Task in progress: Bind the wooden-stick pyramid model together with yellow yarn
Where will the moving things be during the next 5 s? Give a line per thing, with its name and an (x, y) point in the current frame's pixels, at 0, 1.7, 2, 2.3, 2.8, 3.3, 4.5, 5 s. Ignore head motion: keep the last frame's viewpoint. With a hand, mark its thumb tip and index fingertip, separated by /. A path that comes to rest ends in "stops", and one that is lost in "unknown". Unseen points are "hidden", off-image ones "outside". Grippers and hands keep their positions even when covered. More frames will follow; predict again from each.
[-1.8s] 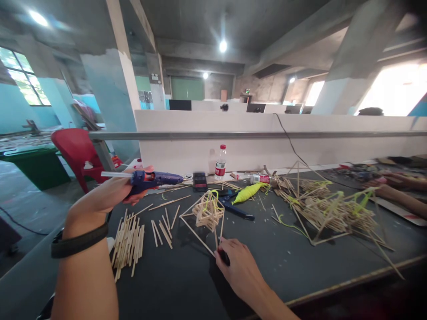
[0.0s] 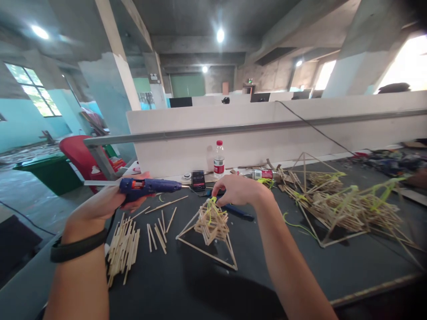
blue hot glue gun: (146, 187) hidden hidden hidden (166, 200) (167, 199) (173, 201) (174, 200)
wooden-stick pyramid model: (211, 228) (199, 234) (200, 233) (197, 236) (196, 235) (197, 234) stops
yellow yarn strand: (212, 204) (184, 206) (188, 204) (187, 204) stops
right hand: (221, 205)/(215, 199) (193, 185)/(193, 191) (198, 179)/(191, 182) (196, 178)/(190, 181) (194, 179)/(189, 180) (193, 179)/(188, 180) (191, 176)/(184, 179) (189, 176)/(181, 178)

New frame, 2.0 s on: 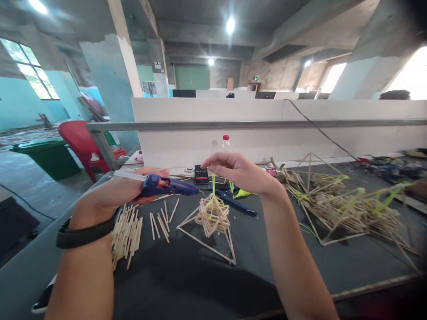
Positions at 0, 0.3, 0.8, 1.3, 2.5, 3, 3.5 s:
blue hot glue gun: hidden hidden (175, 188) (176, 187) (183, 189) stops
right hand: (212, 167)/(203, 171) (210, 167)/(202, 170) (208, 167)/(202, 169) (207, 168)/(200, 168) (205, 165)/(196, 167) (203, 165)/(193, 166) (198, 168)/(187, 168)

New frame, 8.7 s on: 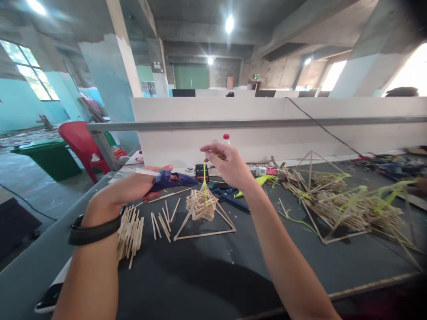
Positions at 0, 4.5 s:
yellow yarn strand: (204, 178) (199, 186)
left hand: (174, 178)/(169, 186) (161, 180)/(155, 188)
right hand: (208, 154)/(201, 152) (194, 166)/(187, 165)

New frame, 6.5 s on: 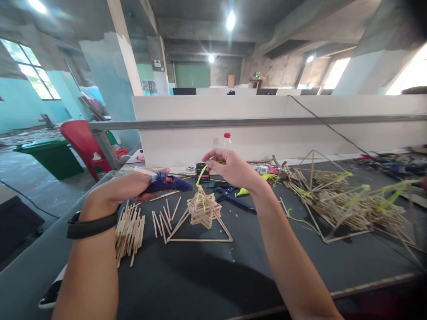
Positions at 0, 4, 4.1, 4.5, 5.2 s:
wooden-stick pyramid model: (202, 216) (216, 219) (216, 216) (210, 216) (197, 217)
yellow yarn strand: (199, 180) (210, 180) (210, 178) (202, 177) (178, 190)
right hand: (207, 162)/(204, 164) (213, 156)/(208, 160) (210, 157)/(205, 160) (204, 149)/(195, 153) (212, 187)/(207, 181)

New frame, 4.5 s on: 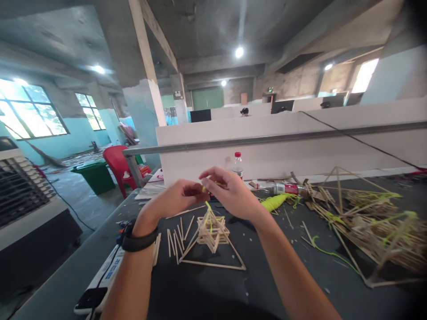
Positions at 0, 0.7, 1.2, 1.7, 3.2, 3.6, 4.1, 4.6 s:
wooden-stick pyramid model: (211, 238) (203, 238) (205, 240) (203, 240) (193, 239) (192, 242) (193, 243) (196, 242)
yellow yarn strand: (207, 202) (188, 212) (199, 197) (201, 194) (187, 193) (189, 193) (189, 195) (185, 197)
left hand: (209, 200)/(210, 201) (186, 217)/(180, 227) (198, 195)/(202, 200) (201, 190)/(204, 193) (188, 187)/(193, 186) (187, 188)/(194, 189) (189, 194)/(193, 189) (186, 190)/(183, 195)
right hand: (206, 179)/(201, 181) (218, 210)/(215, 203) (212, 233)/(213, 219) (209, 235)/(212, 223) (200, 244)/(210, 219) (211, 227)/(215, 239) (209, 232)/(216, 241) (213, 228)/(219, 237)

